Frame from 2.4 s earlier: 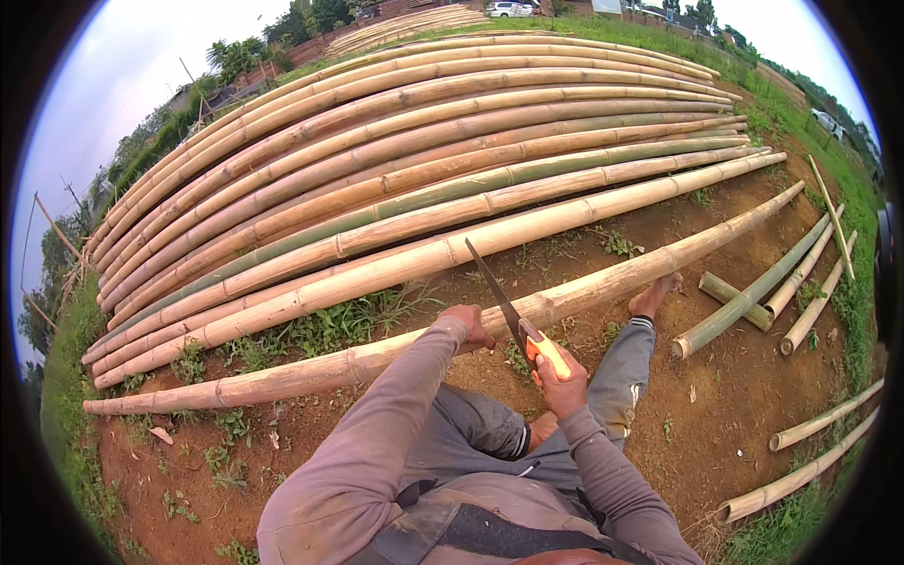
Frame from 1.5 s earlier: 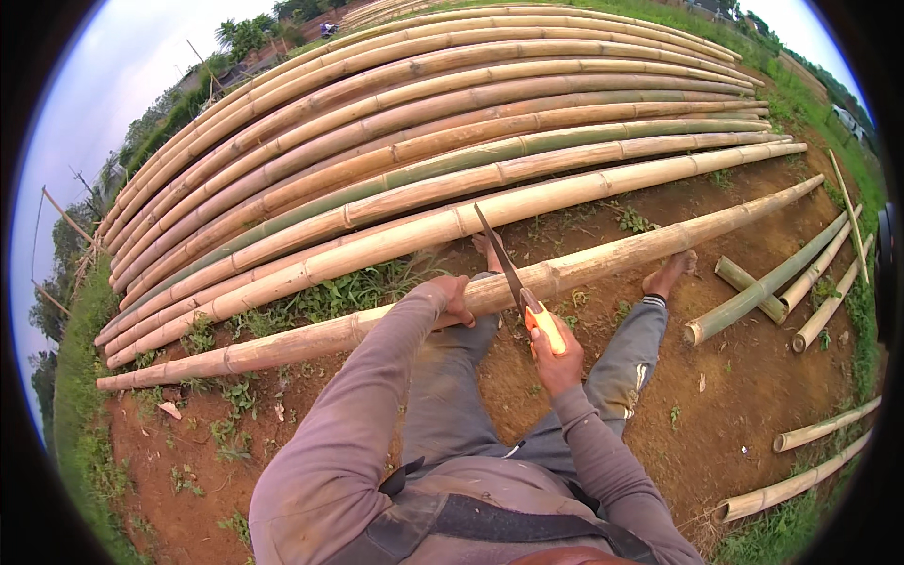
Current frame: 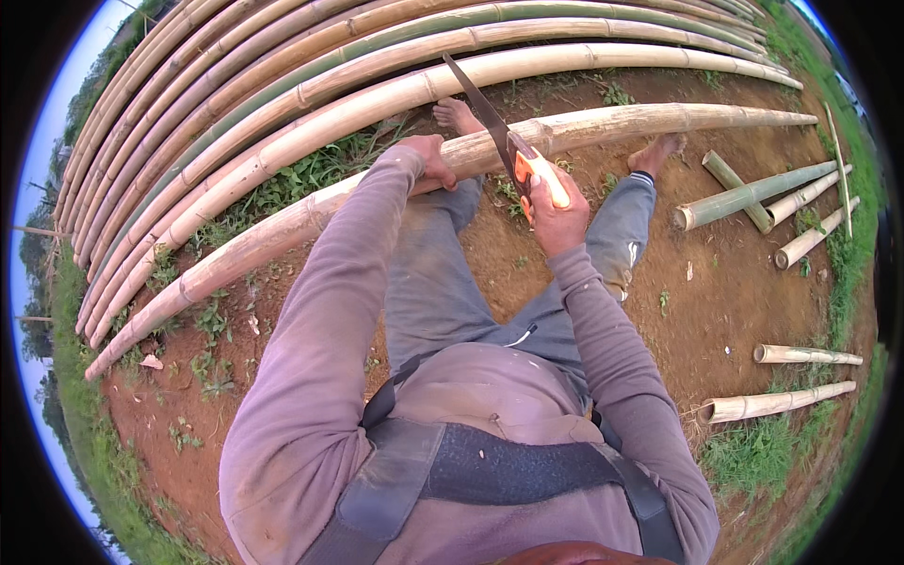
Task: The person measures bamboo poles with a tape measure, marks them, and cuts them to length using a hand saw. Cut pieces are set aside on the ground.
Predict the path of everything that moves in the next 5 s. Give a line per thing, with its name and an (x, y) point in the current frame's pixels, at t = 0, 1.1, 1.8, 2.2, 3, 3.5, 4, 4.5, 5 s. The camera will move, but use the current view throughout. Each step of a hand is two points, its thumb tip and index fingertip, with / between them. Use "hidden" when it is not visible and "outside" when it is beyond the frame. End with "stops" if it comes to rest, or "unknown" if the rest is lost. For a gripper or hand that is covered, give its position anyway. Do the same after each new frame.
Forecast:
hand saw with orange handle: (508, 141) (516, 139) (543, 209) (513, 130) (588, 289) (519, 168) (505, 139) (504, 135) (504, 144)
pinkish tan bamboo pole: (360, 191) (360, 186) (352, 191) (354, 189) (338, 198) (347, 193) (342, 189) (343, 190) (349, 192)
right hand: (534, 180)/(543, 162) (536, 174)/(541, 159) (566, 254)/(573, 229) (534, 162)/(539, 148) (619, 361)/(627, 330) (541, 225)/(553, 205) (522, 174)/(533, 160) (519, 174)/(530, 157) (520, 191)/(531, 172)

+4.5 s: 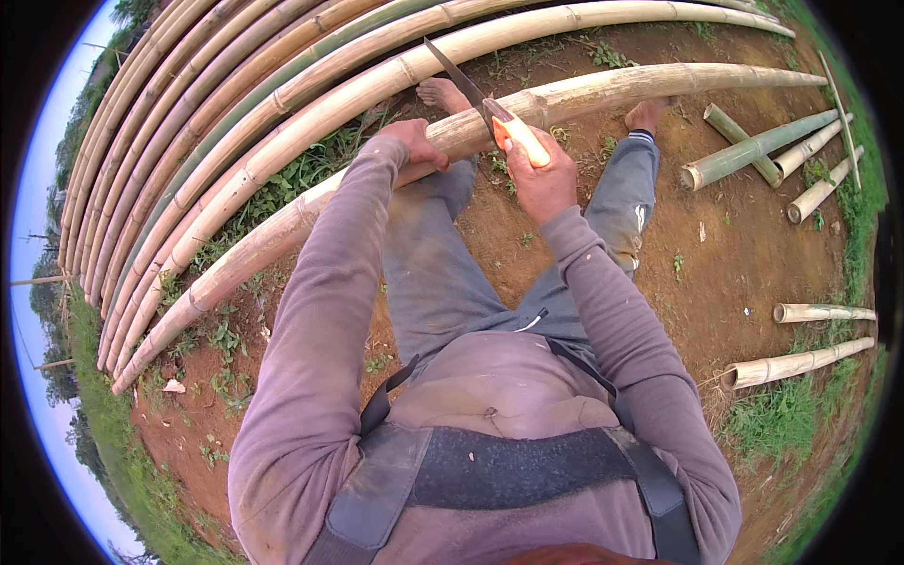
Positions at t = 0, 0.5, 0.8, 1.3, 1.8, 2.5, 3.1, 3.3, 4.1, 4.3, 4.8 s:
hand saw with orange handle: (489, 112) (489, 120) (555, 251) (554, 251) (560, 259) (491, 125) (498, 150) (557, 263) (505, 173) (558, 272) (565, 276)
pinkish tan bamboo pole: (332, 191) (339, 192) (338, 198) (338, 200) (337, 201) (334, 194) (328, 201) (330, 205) (308, 218) (434, 148) (445, 145)
left hand: (442, 166)/(423, 138) (443, 172)/(424, 144) (438, 179)/(420, 148) (440, 181)/(419, 151) (438, 179)/(418, 147) (441, 173)/(420, 142) (436, 178)/(413, 145) (435, 184)/(412, 152) (428, 184)/(402, 143) stops
right hand: (509, 151)/(520, 131) (513, 168)/(523, 147) (577, 305)/(588, 274) (584, 312)/(594, 277) (582, 305)/(590, 274) (509, 163)/(516, 148) (515, 193)/(524, 170) (577, 314)/(588, 283) (509, 207)/(522, 185) (565, 327)/(585, 294) (570, 333)/(587, 300)

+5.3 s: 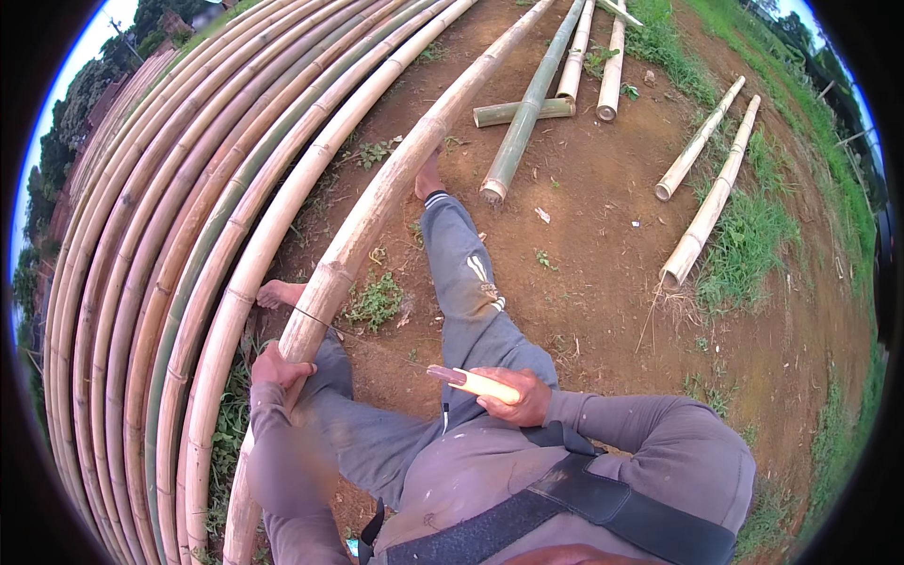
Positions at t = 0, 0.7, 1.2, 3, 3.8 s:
hand saw with orange handle: (438, 371) (314, 331) (320, 317) (370, 344) (394, 351)
pinkish tan bamboo pole: (299, 342) (251, 456) (247, 462) (249, 485) (243, 493)
right hand: (472, 398)/(464, 366) (334, 352)/(334, 332) (348, 339)/(347, 318) (405, 369)/(397, 345) (428, 381)/(420, 354)

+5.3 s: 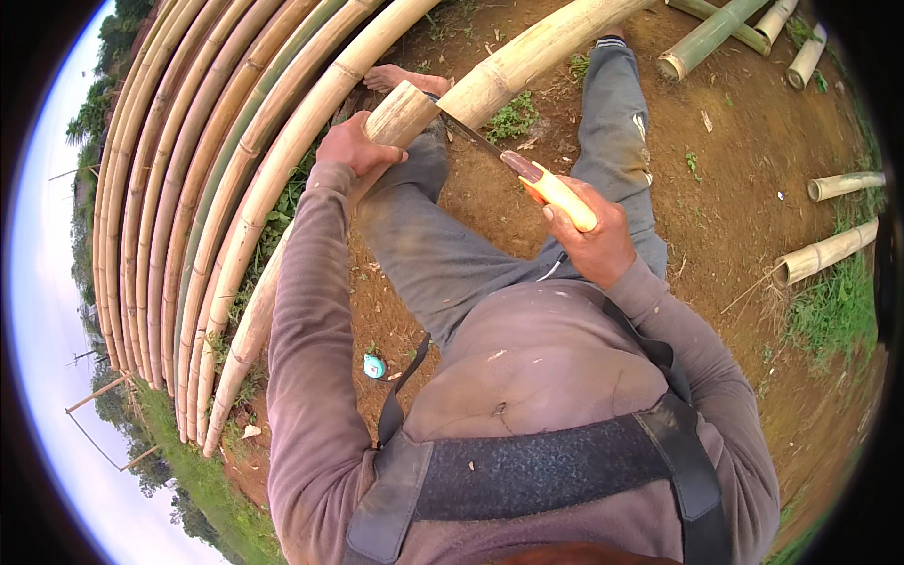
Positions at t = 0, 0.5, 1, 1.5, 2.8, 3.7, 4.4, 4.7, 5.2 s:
hand saw with orange handle: (516, 164) (522, 160) (655, 142) (738, 219) stops
pinkish tan bamboo pole: (268, 297) (304, 137) (248, 239) (271, 193) (327, 135) stops
shorter pale bamboo section: (544, 45) (544, 45) (544, 45) (544, 45) (591, 55) (645, 20) outside outside outside
left hand: (399, 155)/(370, 120) (354, 85)/(325, 49) (376, 87)/(341, 59) (389, 98)/(370, 78) (290, 404)/(293, 414) (406, 193)/(427, 185) (526, 17)/(542, 23) outside (609, 94)/(600, 91)
right hand: (546, 208)/(552, 179) (576, 203)/(575, 181) (680, 223)/(696, 193) (635, 177)/(657, 158) (529, 123)/(547, 130) (584, 128)/(601, 117) (649, 259)/(684, 240) (643, 260)/(679, 240) (669, 252)/(686, 230)

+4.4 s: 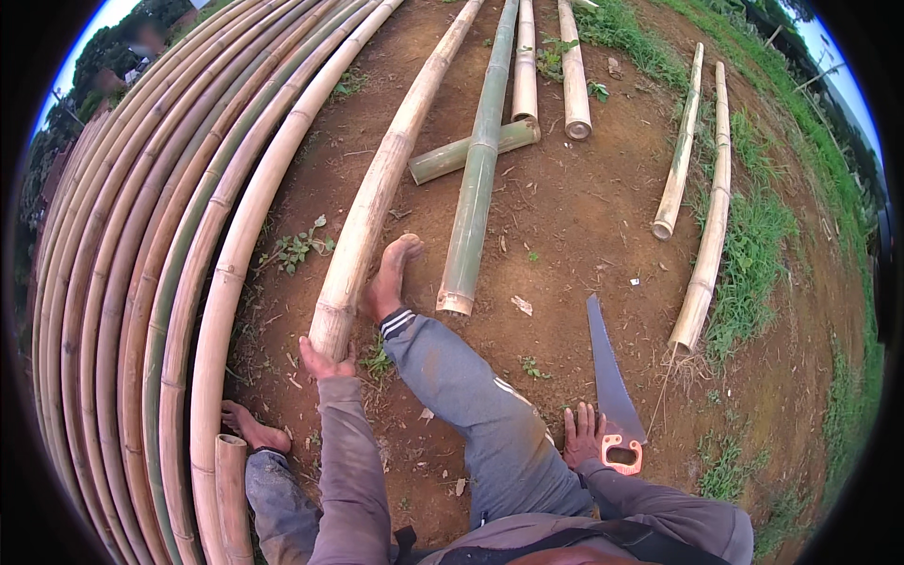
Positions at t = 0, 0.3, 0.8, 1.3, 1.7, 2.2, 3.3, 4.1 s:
pinkish tan bamboo pole: (233, 501) (233, 501) (233, 501) (248, 555) outside outside (395, 546) (375, 526)
shorter pale bamboo section: (388, 162) (415, 97) (447, 52) stops
left hand: (300, 335)/(318, 323) (388, 178)/(380, 200) (410, 406)/(401, 403) outside outside outside outside unknown
right hand: (552, 445)/(571, 409) (548, 451)/(566, 413) (565, 423)/(567, 398) (560, 336)/(567, 327) (297, 467)/(296, 440) (243, 548)/(237, 507) (569, 325)/(515, 290) (540, 400)/(479, 370)

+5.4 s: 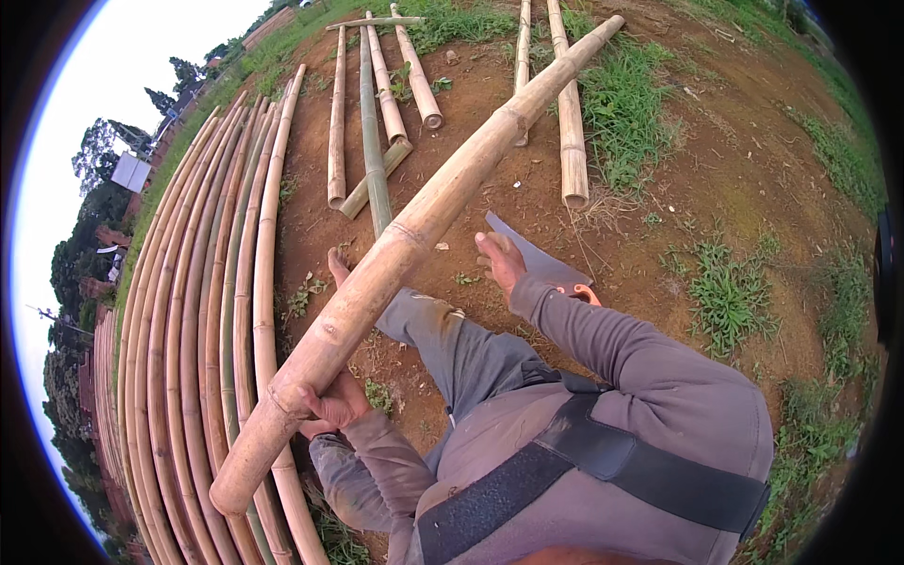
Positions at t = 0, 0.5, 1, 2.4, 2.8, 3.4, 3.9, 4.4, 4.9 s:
pinkish tan bamboo pole: (410, 240) (392, 285) (441, 217) (695, 191) (433, 189) stops
long cream bamboo pole: (264, 304) (264, 304) (264, 304) (264, 304) (264, 304) (249, 452) (303, 521) (276, 494) (230, 418)
left hand: (296, 391)/(291, 362) (387, 371)/(365, 359) (352, 408)/(371, 401) (325, 422)/(323, 421) (312, 489)/(294, 491) (306, 482)/(290, 496) (307, 470)/(282, 493) (309, 475)/(282, 496) (297, 484)/(286, 502)
right hand: (483, 226)/(491, 226) (464, 255)/(475, 266) (478, 230)/(483, 242) (733, 346)/(751, 321) (513, 292)/(509, 271) (450, 352)/(430, 319) (449, 324)/(434, 292) (451, 340)/(433, 309) (450, 353)/(437, 322)

